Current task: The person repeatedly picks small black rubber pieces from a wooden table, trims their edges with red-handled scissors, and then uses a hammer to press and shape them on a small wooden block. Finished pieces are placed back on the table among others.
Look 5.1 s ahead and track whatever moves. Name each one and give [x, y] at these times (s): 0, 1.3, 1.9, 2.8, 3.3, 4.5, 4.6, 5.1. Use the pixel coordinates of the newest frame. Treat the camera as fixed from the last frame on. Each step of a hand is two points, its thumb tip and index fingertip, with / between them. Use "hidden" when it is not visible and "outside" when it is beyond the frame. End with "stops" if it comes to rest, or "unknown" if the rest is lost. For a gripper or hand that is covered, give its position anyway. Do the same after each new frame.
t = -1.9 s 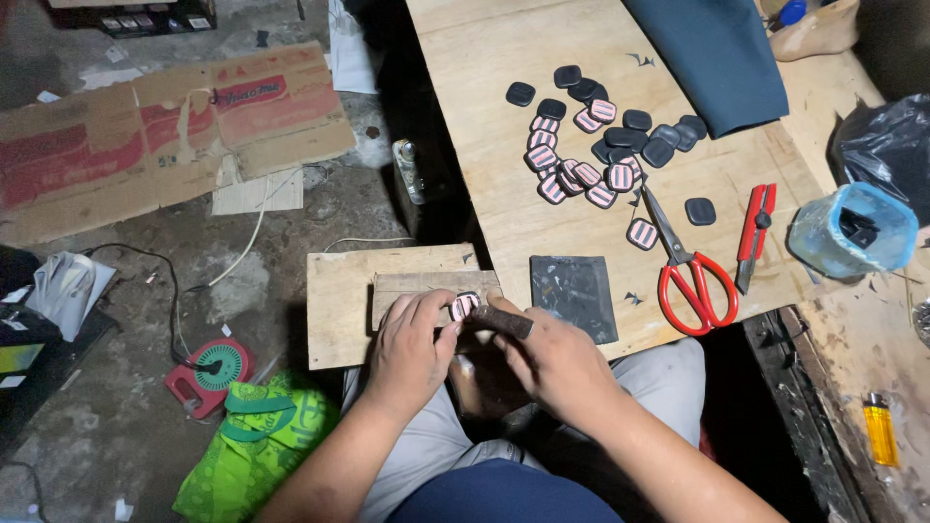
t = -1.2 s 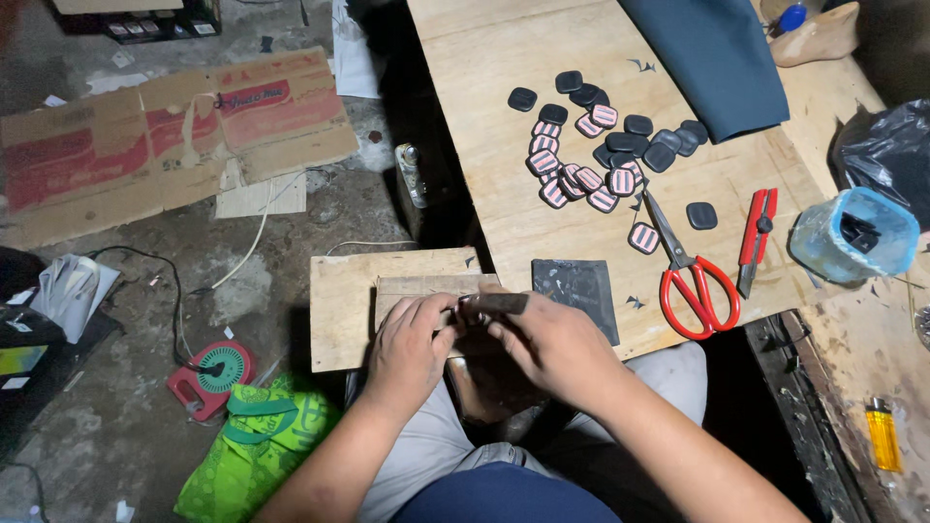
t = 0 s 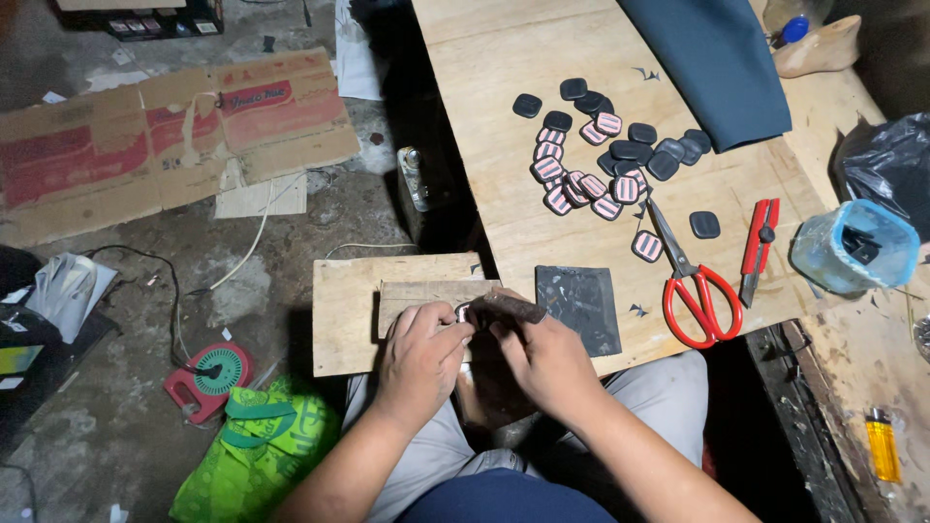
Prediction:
wooden-handled hammer: [507, 315] [621, 312] [644, 323] stops
red-handled scissors: [687, 276] [687, 276] [687, 276] [687, 276] [687, 276] [694, 279] [697, 282] [571, 417]
black square piece with striped back: [465, 312] [487, 328] [708, 283] hidden hidden hidden hidden hidden
black square piece with striped back: [591, 186] [591, 186] [591, 186] [599, 184] [635, 212] [503, 334] [495, 327] [484, 318]
left hand: [461, 342]/[469, 328] [466, 327]/[472, 327] [521, 330]/[514, 299] [503, 301]/[499, 282] [496, 302]/[493, 283] [528, 356]/[520, 327] [522, 350]/[520, 321] [499, 328]/[500, 314]
right hand: [500, 329]/[493, 298] [603, 321]/[614, 284] [724, 302]/[715, 300] [629, 197]/[640, 168] [680, 208]/[672, 181] [726, 322]/[743, 297] [725, 334]/[721, 303] [637, 458]/[566, 447]

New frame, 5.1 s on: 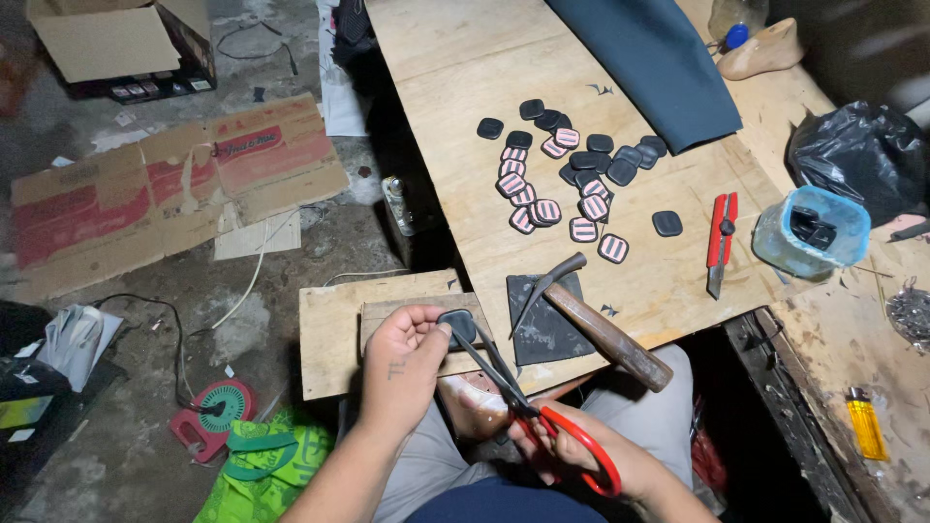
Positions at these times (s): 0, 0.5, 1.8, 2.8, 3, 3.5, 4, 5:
red-handled scissors: [532, 411] [528, 407] [520, 415] [521, 418] [518, 418] [511, 413] stops
left hand: [445, 329]/[447, 316] [438, 325]/[449, 313] [435, 326]/[444, 327] [434, 323]/[445, 339] [439, 330]/[450, 327] [437, 336]/[430, 312] [438, 341]/[434, 322] [438, 343]/[435, 326]
right hand: [567, 433]/[516, 435] [572, 419]/[512, 436] [532, 432]/[507, 438] [519, 443]/[526, 444] [516, 439]/[521, 444] [509, 450]/[523, 430] stops

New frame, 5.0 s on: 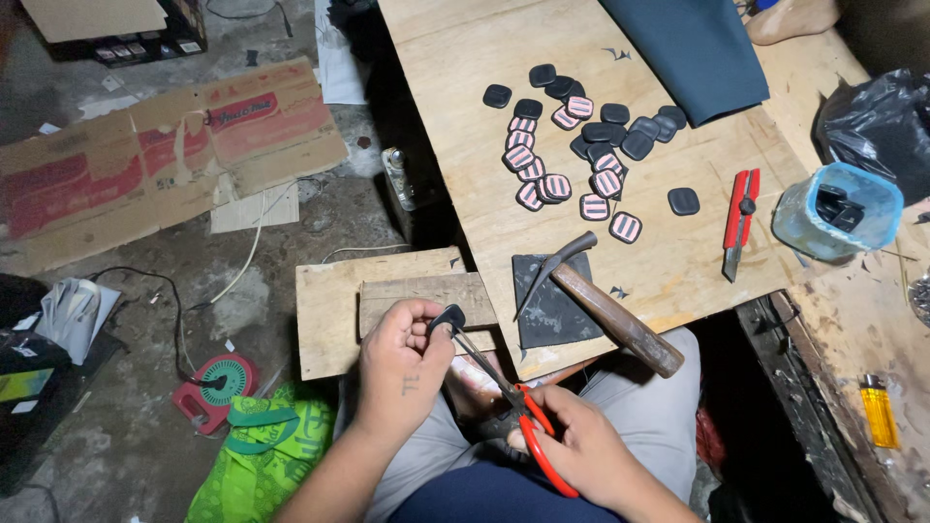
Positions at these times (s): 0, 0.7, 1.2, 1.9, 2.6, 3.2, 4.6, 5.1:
right hand: [518, 440]/[524, 416] [519, 437]/[526, 424] [525, 435]/[526, 416] [526, 433]/[527, 425] [522, 443]/[518, 435] [535, 421]/[512, 433] [519, 421]/[514, 429] [525, 428]/[516, 430]

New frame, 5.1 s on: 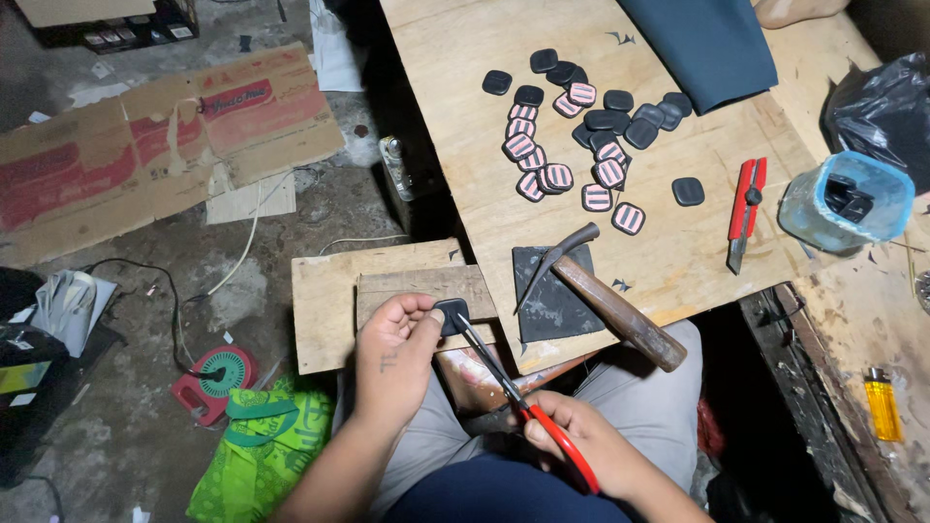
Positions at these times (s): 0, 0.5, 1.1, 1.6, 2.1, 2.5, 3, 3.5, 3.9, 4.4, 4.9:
red-handled scissors: [527, 408] [528, 408] [522, 411] [522, 403] [517, 397] [518, 397] [518, 394] [517, 394] [516, 398] [637, 282] [675, 240]
black square piece with striped back: [452, 317] [454, 322] [452, 327] [445, 312] [451, 320] [452, 321] [452, 317] [453, 323] [450, 325] [429, 318] [455, 343]
left hand: [438, 314]/[437, 302] [437, 318]/[445, 305] [436, 322]/[443, 310] [437, 323]/[439, 304] [442, 323]/[444, 311] [441, 322]/[443, 310] [440, 323]/[440, 311] [429, 313]/[439, 320] [429, 315]/[441, 323] [429, 322]/[424, 310] [457, 343]/[457, 318]
right hand: [527, 428]/[517, 429] [528, 424]/[515, 429] [518, 434]/[518, 433] [513, 432]/[518, 424] [518, 430]/[527, 411] [512, 430]/[524, 417] [519, 423]/[524, 406] [514, 436]/[526, 396] [514, 437]/[524, 418] [637, 318]/[668, 294] [631, 284]/[652, 267]

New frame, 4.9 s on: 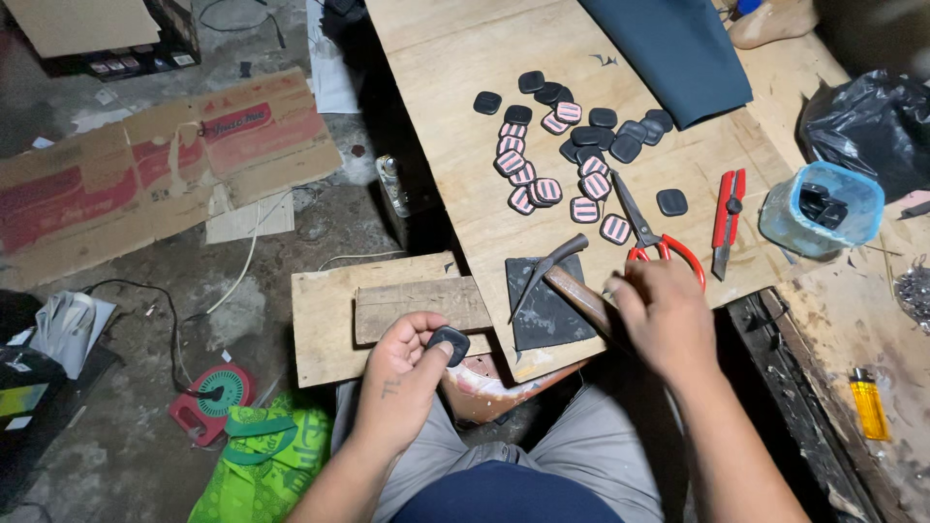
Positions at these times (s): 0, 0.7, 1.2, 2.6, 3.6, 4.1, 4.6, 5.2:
wooden-handled hammer: [584, 298] [588, 406] [574, 432] [601, 435] [563, 450] [525, 433] [473, 320] [410, 306]
black square piece with striped back: [448, 346] [482, 343] [507, 364] [522, 409] [502, 394] [470, 368] [421, 311] [402, 310]
left hand: [449, 345]/[449, 322] [464, 349]/[464, 340] [487, 374]/[492, 370] [514, 414]/[521, 394] [484, 401]/[486, 402] [460, 374]/[458, 373] [417, 335]/[404, 309] [413, 330]/[396, 297]
right hand: [613, 287]/[632, 271] [558, 414]/[553, 378] [537, 430]/[537, 396] [542, 417]/[551, 402] [512, 439]/[540, 435] [483, 431]/[514, 423] [485, 336]/[478, 295] [427, 321]/[417, 294]

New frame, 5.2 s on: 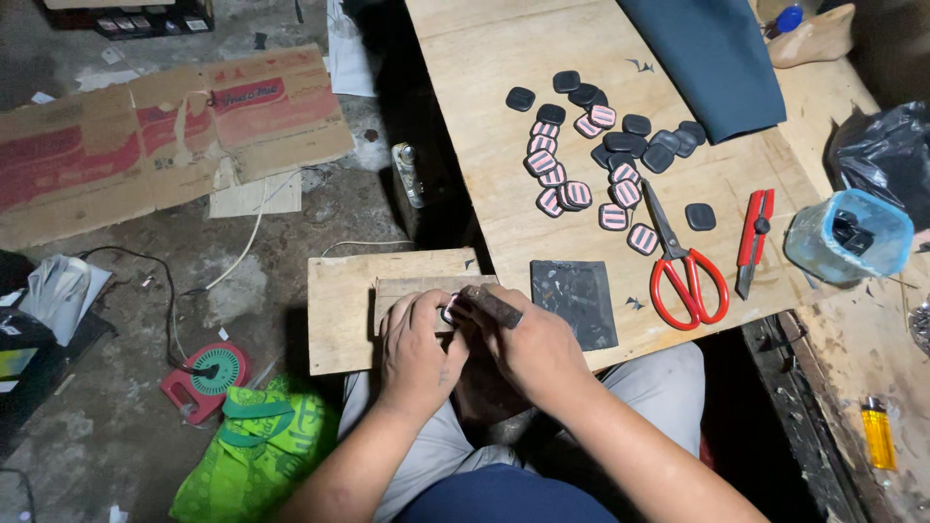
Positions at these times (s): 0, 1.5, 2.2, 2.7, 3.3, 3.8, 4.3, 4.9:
wooden-handled hammer: [490, 312] [587, 380] [573, 394] [571, 416] [582, 407] [573, 411] [560, 424] [560, 418]
black square piece with striped back: [449, 309] [473, 312] [529, 360] [509, 349] [503, 359] [505, 366] [507, 354] [522, 363]
left hand: [458, 331]/[445, 296] [469, 320]/[470, 297] [509, 362]/[526, 342] [494, 352]/[505, 331] [495, 364]/[507, 340] [505, 371]/[515, 361] [497, 357]/[498, 340] [503, 370]/[513, 357]
right hand: [480, 324]/[472, 295] [566, 382]/[564, 356] [551, 406]/[548, 381] [550, 417]/[549, 391] [546, 414]/[561, 403] [545, 419]/[553, 404] [540, 423]/[546, 411] [538, 408]/[550, 396]

